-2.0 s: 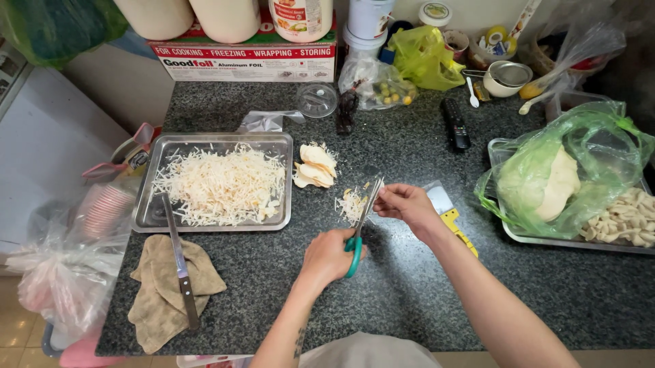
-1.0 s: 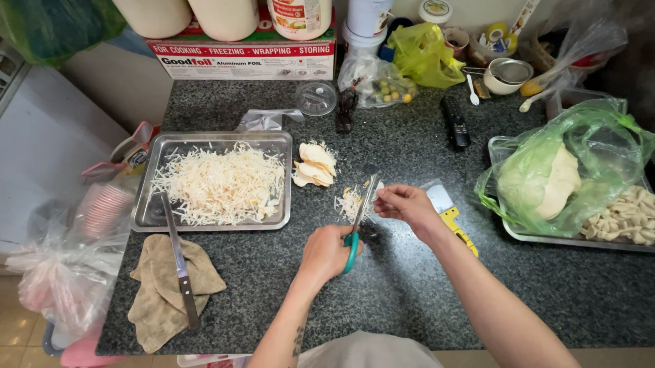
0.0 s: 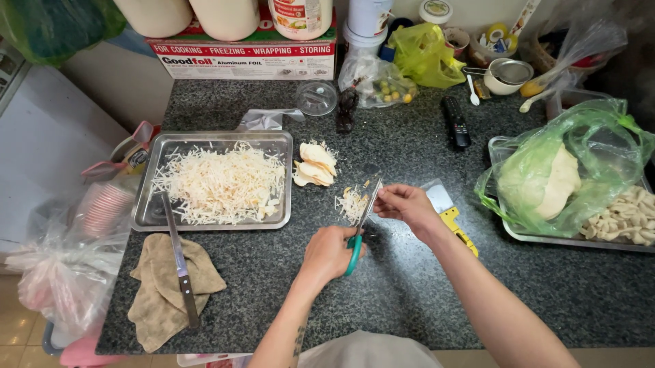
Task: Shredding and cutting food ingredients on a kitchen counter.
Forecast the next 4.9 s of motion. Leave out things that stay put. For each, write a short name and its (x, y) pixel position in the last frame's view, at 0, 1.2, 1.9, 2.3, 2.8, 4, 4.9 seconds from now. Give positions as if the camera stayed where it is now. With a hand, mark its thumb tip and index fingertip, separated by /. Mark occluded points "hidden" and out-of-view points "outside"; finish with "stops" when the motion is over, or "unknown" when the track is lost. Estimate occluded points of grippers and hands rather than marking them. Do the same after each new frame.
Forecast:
left hand: (362, 249)/(362, 240) (362, 248)/(362, 238) (362, 251)/(358, 244) (367, 251)/(359, 252) (364, 249)/(361, 244) (363, 247)/(359, 241) (362, 249)/(360, 237)

